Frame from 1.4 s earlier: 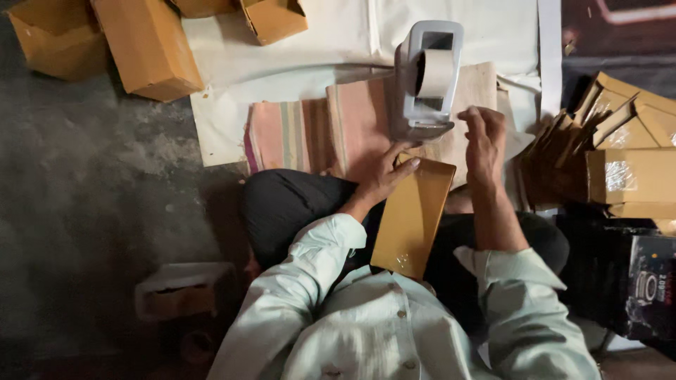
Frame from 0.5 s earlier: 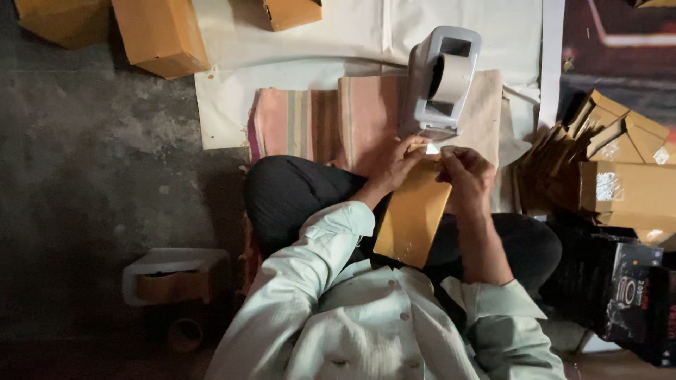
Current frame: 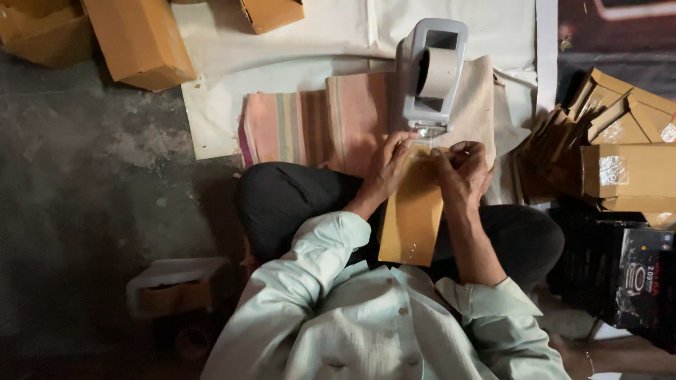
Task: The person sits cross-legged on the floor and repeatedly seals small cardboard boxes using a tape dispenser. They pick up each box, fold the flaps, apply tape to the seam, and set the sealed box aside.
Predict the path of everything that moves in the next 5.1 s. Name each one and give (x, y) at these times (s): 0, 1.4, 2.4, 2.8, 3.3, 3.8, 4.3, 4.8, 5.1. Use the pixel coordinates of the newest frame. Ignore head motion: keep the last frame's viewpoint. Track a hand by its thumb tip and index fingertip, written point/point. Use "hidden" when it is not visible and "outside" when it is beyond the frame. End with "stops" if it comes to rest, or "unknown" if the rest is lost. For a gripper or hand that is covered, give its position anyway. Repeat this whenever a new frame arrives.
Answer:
small flat brown cardboard box: (413, 207) (422, 215) (417, 224) (415, 226) (431, 246) (415, 229) (420, 207) (421, 203) (429, 204)
strip of clear tape: (426, 147) (433, 150) (426, 161) (423, 165) hidden hidden hidden hidden hidden
left hand: (407, 145)/(414, 138) (393, 127)/(423, 140) (435, 146)/(429, 147) (426, 152)/(425, 152) (456, 209)/(440, 172) (420, 181)/(402, 165) (359, 186)/(355, 178) (353, 190)/(359, 187) (413, 205)/(390, 171)
right hand: (436, 153)/(457, 152) (436, 151)/(436, 158) (431, 168)/(427, 172) (430, 177)/(427, 175) (434, 232)/(448, 219) (423, 236)/(442, 203) (462, 198)/(502, 176) (481, 197)/(487, 203) (491, 195)/(491, 195)

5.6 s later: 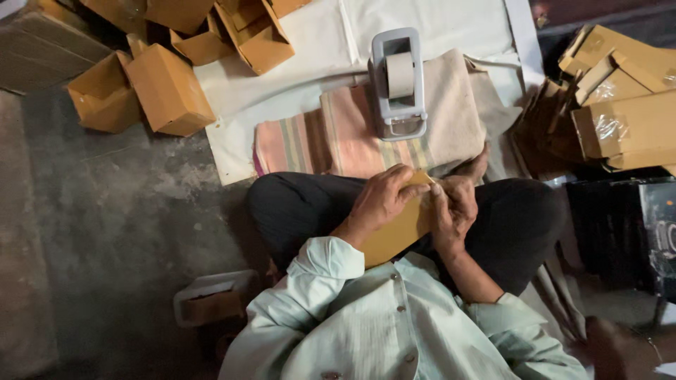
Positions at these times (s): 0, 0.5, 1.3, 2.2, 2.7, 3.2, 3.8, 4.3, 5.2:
small flat brown cardboard box: (397, 225) (396, 226) (391, 220) (399, 181) (402, 168) (405, 164) (402, 168) stops
left hand: (427, 188)/(412, 176) (422, 187)/(411, 166) (396, 195)/(376, 163) (353, 158)/(355, 142) (363, 148)/(367, 152) (362, 149)/(357, 158) (357, 140)/(357, 152) (355, 143)/(357, 156) (354, 142)/(357, 146)
right hand: (438, 186)/(441, 186) (433, 187)/(432, 195) (411, 190)/(411, 164) (453, 159)/(445, 155) (449, 146)/(446, 141) (451, 144)/(451, 138) (447, 145)/(445, 141) stops

